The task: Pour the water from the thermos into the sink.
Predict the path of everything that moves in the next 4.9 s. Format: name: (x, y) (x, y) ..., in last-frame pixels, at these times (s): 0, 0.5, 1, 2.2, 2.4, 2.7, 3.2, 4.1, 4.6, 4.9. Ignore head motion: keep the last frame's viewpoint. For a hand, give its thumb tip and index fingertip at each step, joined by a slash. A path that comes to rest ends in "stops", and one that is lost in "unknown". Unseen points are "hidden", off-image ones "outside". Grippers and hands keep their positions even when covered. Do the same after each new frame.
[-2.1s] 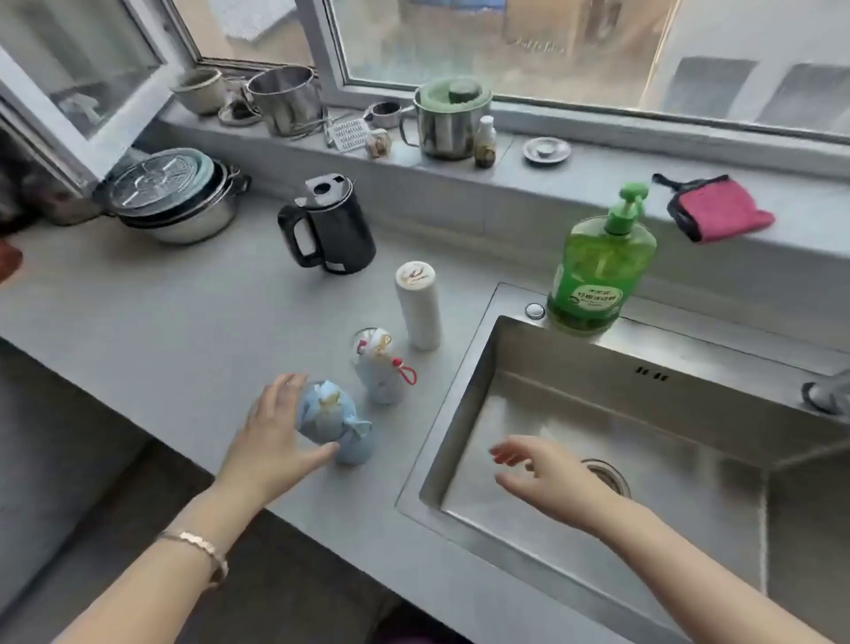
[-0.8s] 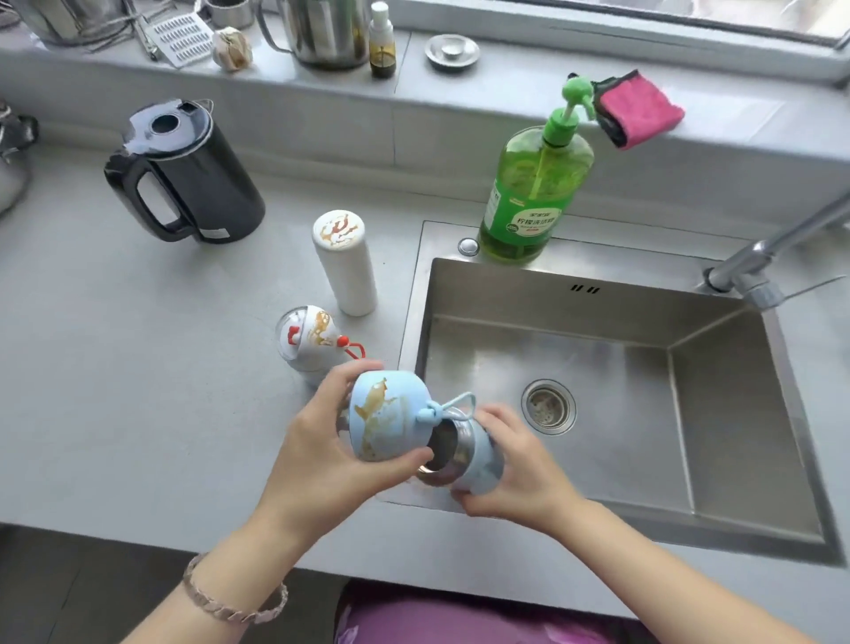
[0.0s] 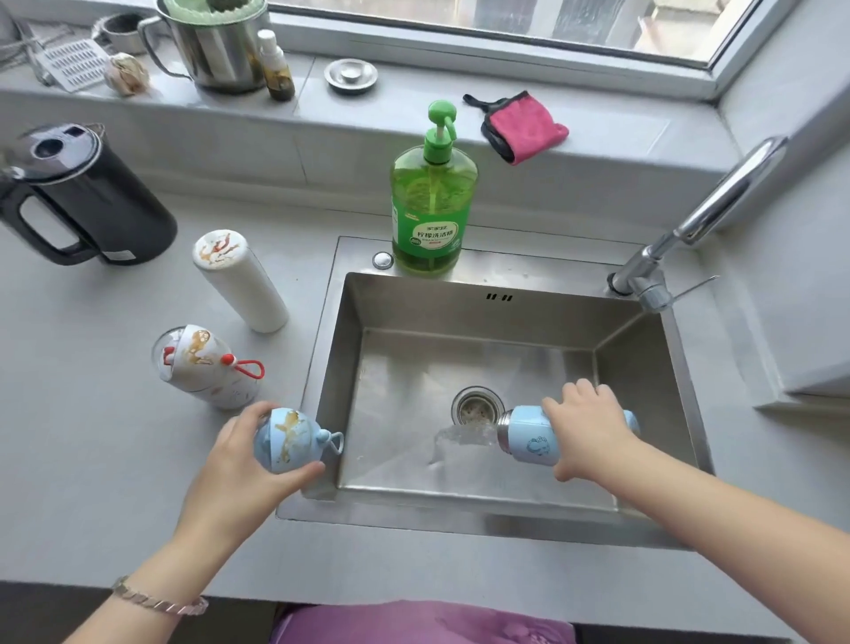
light blue thermos lid with loop: (288, 440) (251, 426) (246, 420) (149, 452) stops
light blue thermos body: (547, 434) (505, 427) (333, 452) (223, 475) stops
white domed lid with red loop: (187, 356) (187, 356) (187, 356) (187, 356) (197, 358) (191, 359) (299, 339) (416, 391) (400, 424) (298, 367)
short white patterned thermos body: (228, 385) (228, 385) (228, 385) (228, 385) (229, 393) (222, 397) (378, 391) (466, 441) (450, 443) (458, 426)
left hand: (323, 466)/(286, 408) (292, 443)/(254, 402) (297, 442)/(247, 392) (164, 390)/(125, 329) (199, 405)/(206, 313) (203, 396)/(214, 327) (324, 410)/(322, 294) (399, 421)/(433, 439) (398, 453)/(426, 381) (334, 389)/(302, 330)
right hand: (554, 459)/(550, 408) (494, 468)/(501, 405) (300, 499)/(318, 410) (339, 443)/(332, 412) (334, 443)/(328, 413) (318, 426)/(315, 392) (344, 412)/(353, 346) (441, 481)/(439, 404) (434, 471)/(434, 398) (481, 458)/(463, 397)

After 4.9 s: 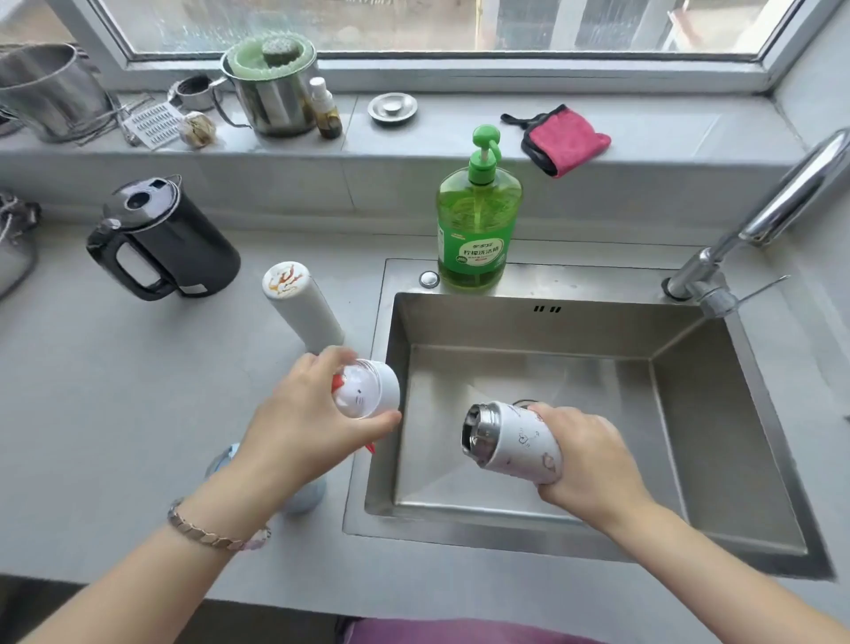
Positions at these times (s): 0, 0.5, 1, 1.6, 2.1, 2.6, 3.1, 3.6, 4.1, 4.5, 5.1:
white domed lid with red loop: (365, 389) (253, 369) (194, 356) (269, 405) (288, 388) (280, 391) stops
short white patterned thermos body: (517, 442) (531, 428) (379, 390) (319, 396) stops
flat white cap with brown streaks: (286, 279) (286, 279) (286, 279) (286, 279) (286, 279) (304, 289) (416, 340) (462, 435) (440, 435) (328, 400) (317, 383)
tall white thermos body: (311, 317) (311, 317) (311, 317) (311, 317) (311, 317) (331, 312) (456, 382) (510, 439) (517, 450) (600, 447) (602, 450)
left hand: (400, 409)/(366, 354) (287, 391)/(246, 337) (228, 376)/(196, 329) (283, 428)/(273, 386) (292, 407)/(284, 349) (287, 316)/(279, 233) (463, 330)/(408, 341) (476, 494)/(509, 367) (457, 483)/(462, 393) (354, 420)/(333, 355) (346, 398)/(323, 340)
right hand: (544, 474)/(521, 413) (570, 457)/(556, 395) (374, 436)/(394, 377) (322, 420)/(320, 380) (315, 341)/(333, 292) (293, 323)/(305, 281) (426, 394)/(436, 350) (482, 480)/(476, 402) (504, 483)/(495, 421) (570, 479)/(568, 431) (569, 478)/(568, 428)

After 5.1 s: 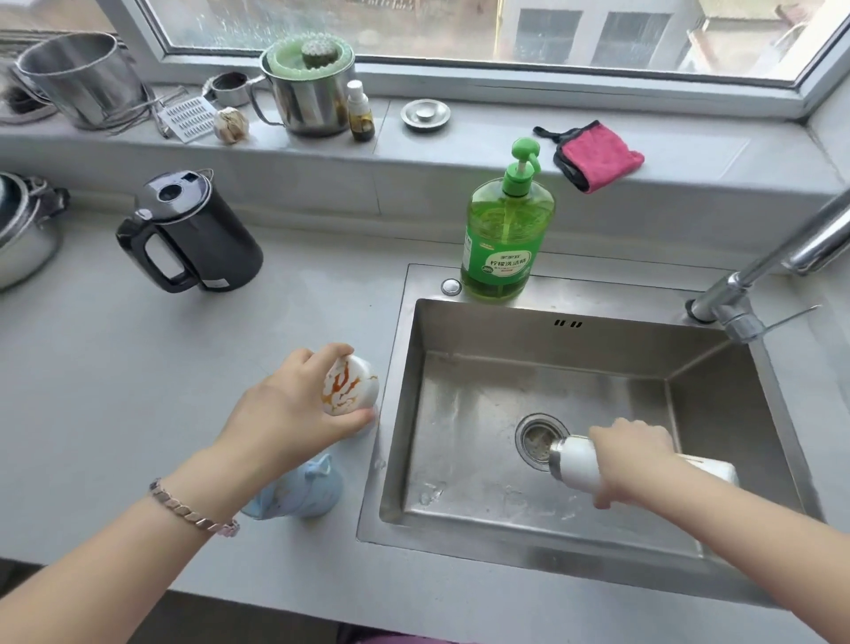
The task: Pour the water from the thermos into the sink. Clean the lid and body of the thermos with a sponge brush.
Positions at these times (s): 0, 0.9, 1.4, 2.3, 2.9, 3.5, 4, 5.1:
flat white cap with brown streaks: (348, 385) (320, 332) (316, 345) stops
tall white thermos body: (624, 469) (356, 315) (371, 321) stops
yellow sponge brush with blue handle: hidden hidden hidden outside hidden (692, 280) (552, 253) (538, 216)
left hand: (376, 402)/(355, 342) (323, 340)/(318, 309) (314, 278)/(316, 273) outside outside (559, 232)/(554, 226) (515, 132)/(518, 112) (534, 150)/(539, 160)
right hand: (590, 495)/(589, 444) (357, 344)/(359, 298) (463, 387)/(463, 376) unknown

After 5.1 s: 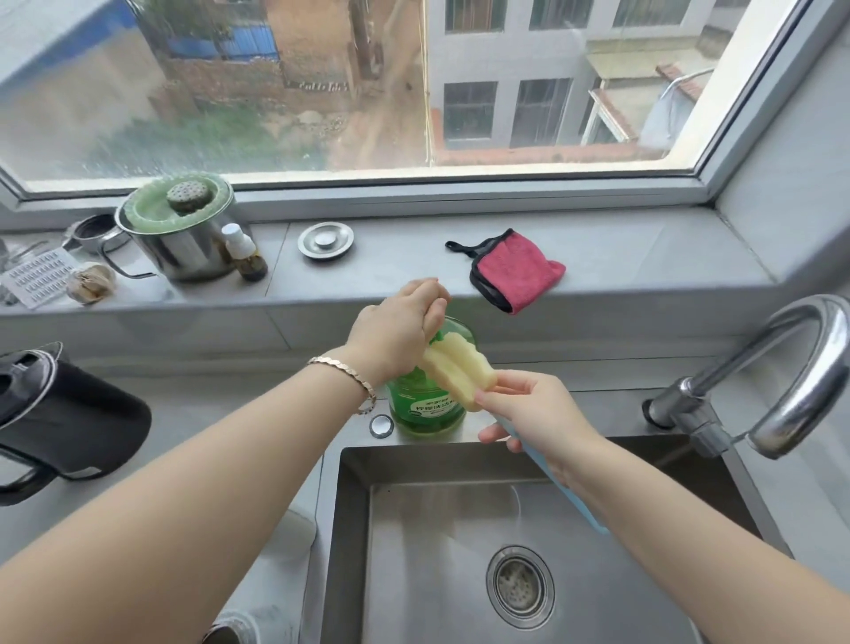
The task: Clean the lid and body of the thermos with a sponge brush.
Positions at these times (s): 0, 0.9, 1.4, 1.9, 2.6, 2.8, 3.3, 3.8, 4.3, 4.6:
yellow sponge brush with blue handle: (458, 369) (471, 396) (548, 533) (502, 619) outside outside outside (680, 632) outside (597, 627)
left hand: (439, 297)/(449, 300) (437, 291)/(436, 262) (425, 634)/(427, 604) outside outside outside outside outside outside/(523, 639) outside
right hand: (472, 392)/(465, 381) (487, 438)/(482, 411) (555, 580)/(535, 572) (467, 625)/outside outside outside (585, 624)/outside outside outside outside

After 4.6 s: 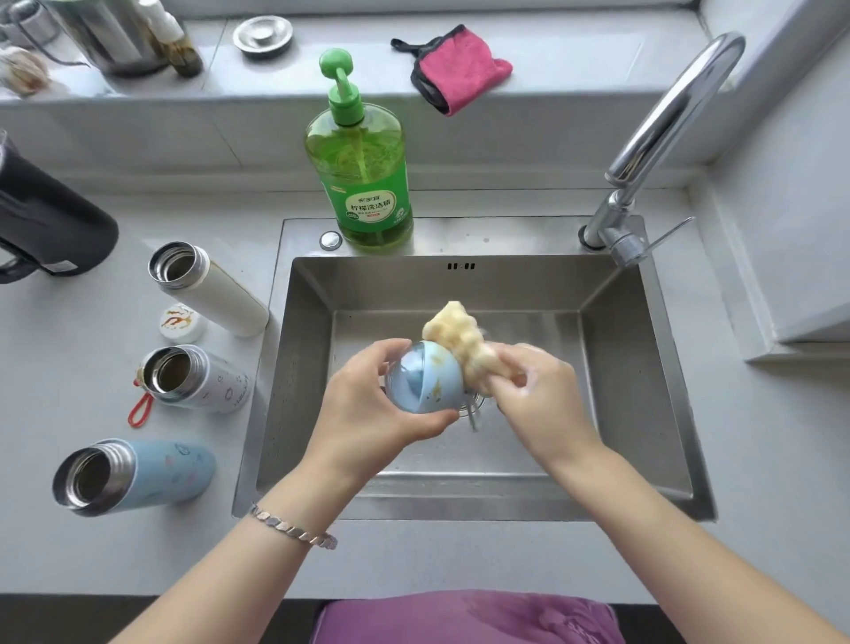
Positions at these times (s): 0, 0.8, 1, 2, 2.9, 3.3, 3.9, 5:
light blue thermos lid with loop: (425, 377) (405, 359) (392, 373) (399, 398) (399, 382) (391, 400) (390, 390) (371, 414)
yellow sponge brush with blue handle: (466, 344) (487, 328) (496, 328) (433, 370) (443, 358) (426, 368) (440, 360) (414, 390)
left hand: (454, 414)/(422, 354) (439, 379)/(402, 339) (424, 378)/(400, 344) (386, 316)/(420, 334) (431, 414)/(410, 349) (432, 442)/(407, 357) (436, 437)/(404, 349) (391, 460)/(381, 331)
right hand: (474, 375)/(454, 364) (496, 377)/(487, 366) (518, 379)/(501, 391) (477, 414)/(462, 403) (486, 404)/(464, 422) (472, 416)/(454, 430) (479, 415)/(449, 418) (460, 440)/(438, 456)

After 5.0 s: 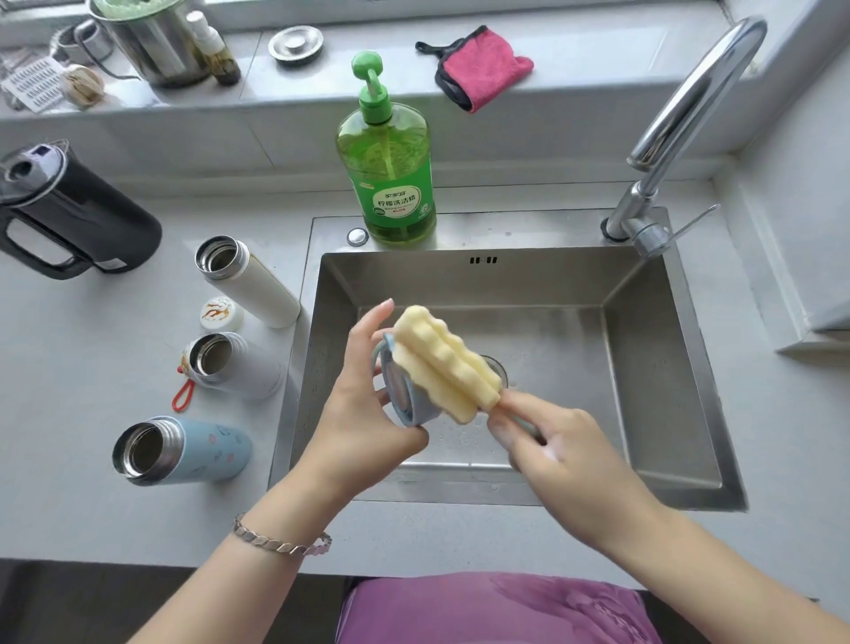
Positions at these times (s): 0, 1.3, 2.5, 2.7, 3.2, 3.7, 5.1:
light blue thermos lid with loop: (404, 386) (415, 368) (401, 352) (418, 348) (445, 354) (447, 373) (416, 351)
yellow sponge brush with blue handle: (445, 363) (452, 352) (545, 340) (522, 335) (493, 346) (488, 354) (480, 373)
left hand: (423, 430)/(414, 307) (458, 405)/(435, 306) (429, 344)/(413, 332) (421, 319)/(427, 327) (460, 356)/(438, 316) (486, 419)/(451, 329) (472, 402)/(443, 321)
right hand: (488, 409)/(468, 423) (490, 401)/(477, 425) (568, 387)/(549, 384) (547, 388)/(522, 381) (513, 407)/(489, 415) (522, 411)/(500, 417) (542, 431)/(515, 409)

